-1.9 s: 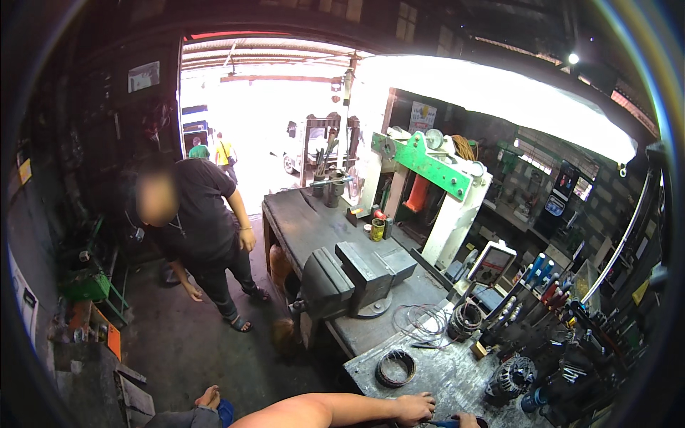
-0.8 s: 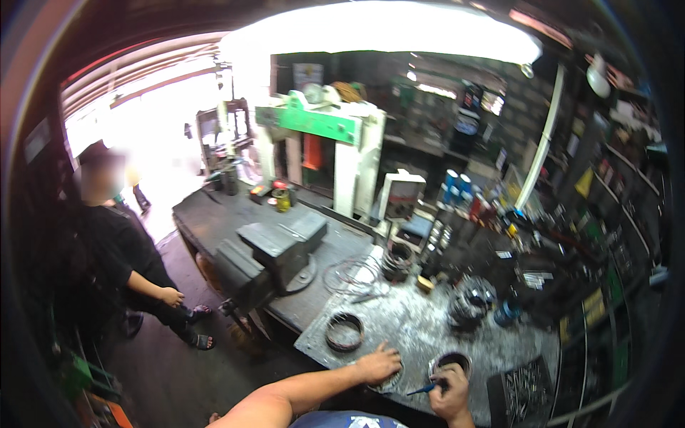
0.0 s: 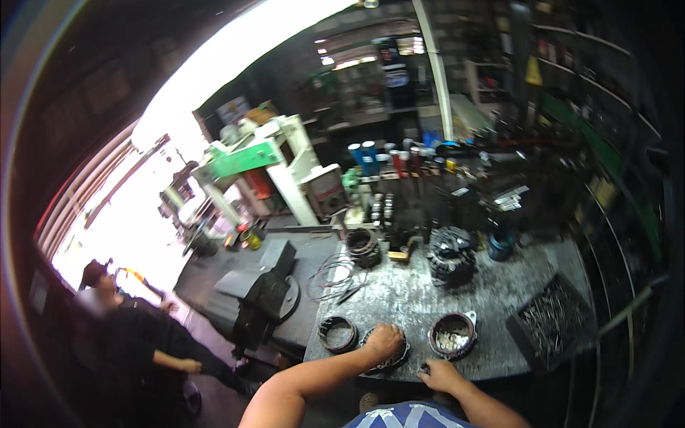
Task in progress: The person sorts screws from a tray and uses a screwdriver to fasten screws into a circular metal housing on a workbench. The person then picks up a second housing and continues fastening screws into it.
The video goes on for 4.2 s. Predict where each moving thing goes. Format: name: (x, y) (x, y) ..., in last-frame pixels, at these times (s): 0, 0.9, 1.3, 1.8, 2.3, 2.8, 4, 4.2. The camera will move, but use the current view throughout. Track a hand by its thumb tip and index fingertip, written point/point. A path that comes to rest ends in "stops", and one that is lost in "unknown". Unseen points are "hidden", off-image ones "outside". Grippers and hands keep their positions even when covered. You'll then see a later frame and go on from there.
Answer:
blue-handled screwdriver: (425, 369) (481, 370) (482, 369) (482, 368) (483, 367) (481, 368) (249, 378) (225, 384)
left hand: (394, 339)/(393, 335) (393, 342)/(388, 343) (392, 341)/(387, 341) (394, 343)/(388, 341) (390, 341)/(387, 335) (392, 318)/(383, 316) (253, 417)/(243, 406) (247, 401)/(232, 383)
right hand: (417, 375)/(427, 368) (477, 372)/(476, 367) (477, 368)/(476, 366) (476, 367)/(476, 366) (477, 369)/(479, 363) (475, 374)/(475, 372) (238, 374)/(238, 369) (203, 369)/(202, 366)

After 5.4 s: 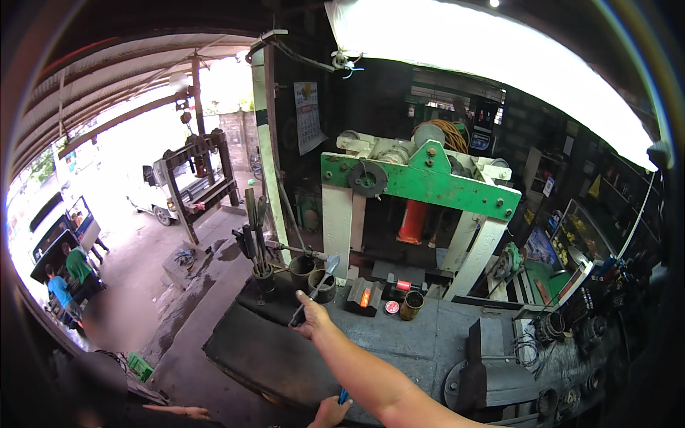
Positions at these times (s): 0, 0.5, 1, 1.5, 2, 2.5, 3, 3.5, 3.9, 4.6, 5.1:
black-handled soldering iron: (317, 289) (405, 305) (437, 306) (422, 304) (444, 303) (385, 312) (318, 290) (316, 291) (316, 291) (316, 291) hidden
left hand: (352, 401)/(342, 406) (357, 403)/(352, 405) (355, 407)/(346, 413) (355, 406)/(345, 412) (356, 406)/(347, 412) (357, 405)/(347, 410) (357, 404)/(350, 405) (353, 407)/(352, 402) (345, 399)/(335, 403) outside unknown
right hand: (297, 293)/(299, 301) (434, 343)/(426, 336) (454, 322)/(465, 322) (427, 307)/(440, 306) (467, 312)/(466, 315) (410, 329)/(402, 338) (312, 297)/(306, 304) (320, 348)/(335, 339) outside unknown

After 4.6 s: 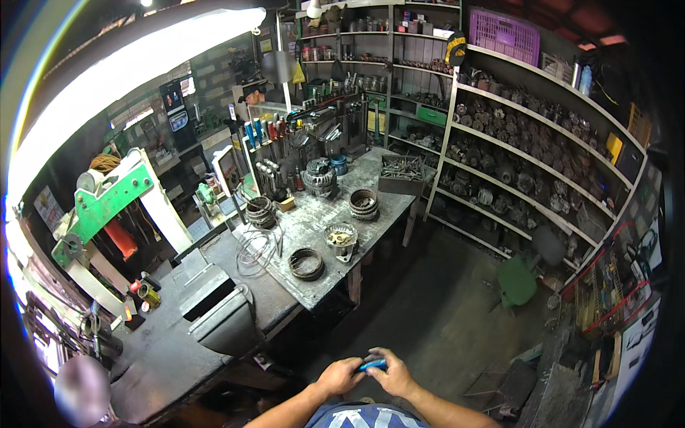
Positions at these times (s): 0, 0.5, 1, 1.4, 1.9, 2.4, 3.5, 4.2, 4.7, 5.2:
blue-handled screwdriver: (370, 366) (408, 297) (390, 188) (369, 191) (366, 195) hidden hidden hidden hidden hidden
round metal housing with copper stator: (364, 204) (364, 204) (363, 204) (361, 212) (360, 213) (362, 212) (360, 220) (360, 219) (358, 215) (355, 212)
left hand: (365, 376)/(358, 370) (404, 303)/(401, 291) (370, 223)/(356, 211) (374, 225)/(357, 217) (375, 225)/(362, 218) (372, 223)/(348, 212) (365, 229)/(350, 221) (363, 216)/(358, 212) (362, 209)/(355, 210) (363, 208)/(354, 207)
right hand: (367, 370)/(371, 351) (414, 297)/(419, 288) (394, 193)/(396, 180) (373, 194)/(366, 185) (370, 198)/(361, 191) (362, 203)/(362, 196) (358, 211)/(356, 220) (364, 207)/(355, 203) (363, 202)/(355, 197) (360, 201)/(352, 194)

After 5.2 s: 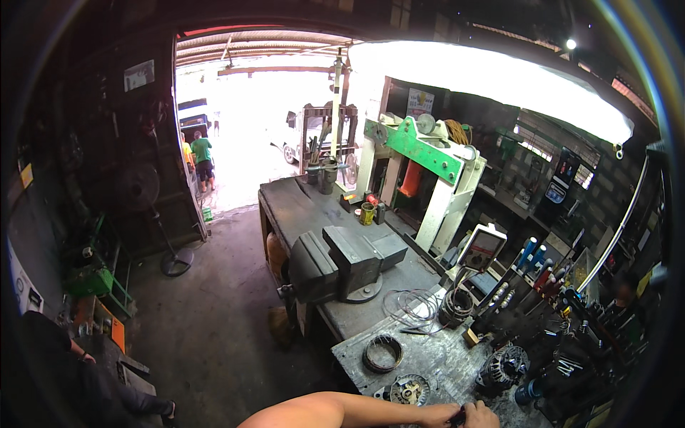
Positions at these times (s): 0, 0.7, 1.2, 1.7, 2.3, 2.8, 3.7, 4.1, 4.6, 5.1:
round metal housing with copper stator: (456, 419) (455, 421) (458, 421) (459, 419) (445, 426) (446, 425) (439, 423) (439, 422) (453, 427) (453, 427)
left hand: (456, 427)/(461, 417) (455, 427)/(460, 419) (453, 427)/(464, 416) (451, 427)/(461, 418) outside/(439, 426) (435, 424)/(435, 421) (431, 419)/(432, 416) (429, 420)/(433, 415) (429, 385)/(428, 379) (409, 393)/(413, 390)
right hand: (453, 418)/(466, 407) (457, 421)/(467, 411) (456, 423)/(469, 413) (459, 422)/(471, 414) outside outside outside outside outside outside/(459, 427)

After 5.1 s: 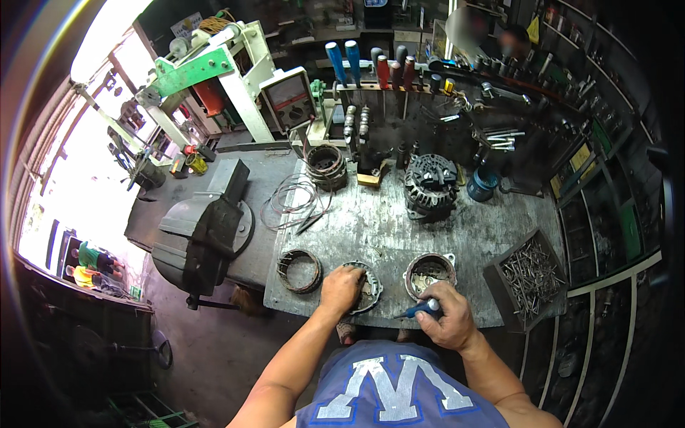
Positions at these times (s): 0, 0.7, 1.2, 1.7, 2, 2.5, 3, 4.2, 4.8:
blue-handled screwdriver: (420, 309) (397, 270) (377, 271) (372, 260) (369, 269) (370, 265) (368, 265) (379, 267) (388, 264)
left hand: (361, 280)/(362, 273) (363, 278)/(360, 267) (366, 278)/(361, 276) (369, 277)/(366, 274) (370, 278)/(368, 273) (371, 278)/(367, 273) (370, 276)/(368, 273) (376, 278)/(376, 273) (387, 276)/(387, 272)
right hand: (419, 316)/(424, 297) (398, 275)/(400, 257) (379, 276)/(378, 262) (369, 273)/(377, 251) (371, 278)/(380, 260) (368, 273)/(380, 258) (366, 266)/(379, 255) (384, 274)/(398, 265) (395, 269)/(405, 260)

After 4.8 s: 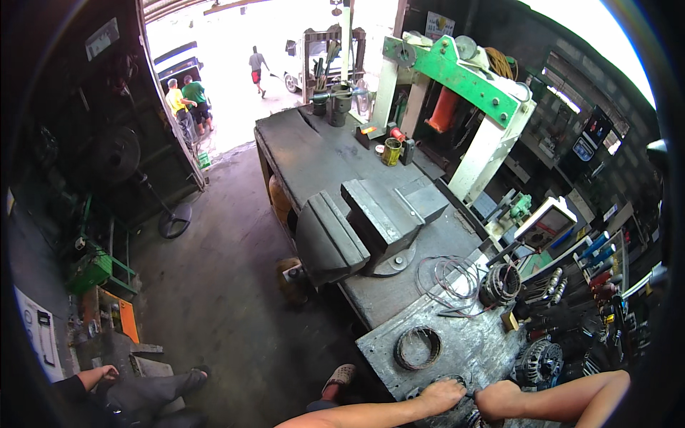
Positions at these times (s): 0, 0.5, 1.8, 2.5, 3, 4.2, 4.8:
blue-handled screwdriver: (474, 395) (474, 398) outside outside outside outside outside
round metal housing with copper stator: (484, 419) (484, 419) (507, 422) (502, 409) stops
shallow silver alternator housing: (444, 393) (442, 396) (445, 393) (445, 393) (444, 394) (471, 389) (475, 385)
left hand: (456, 397)/(457, 394) (454, 400)/(454, 396) (490, 407)/(489, 398) (487, 381)/(481, 381) (447, 402)/(445, 394) (447, 370)/(464, 367) (453, 368)/(470, 365)
right hand: (478, 404)/(484, 401) (475, 405)/(482, 406) outside outside outside outside outside

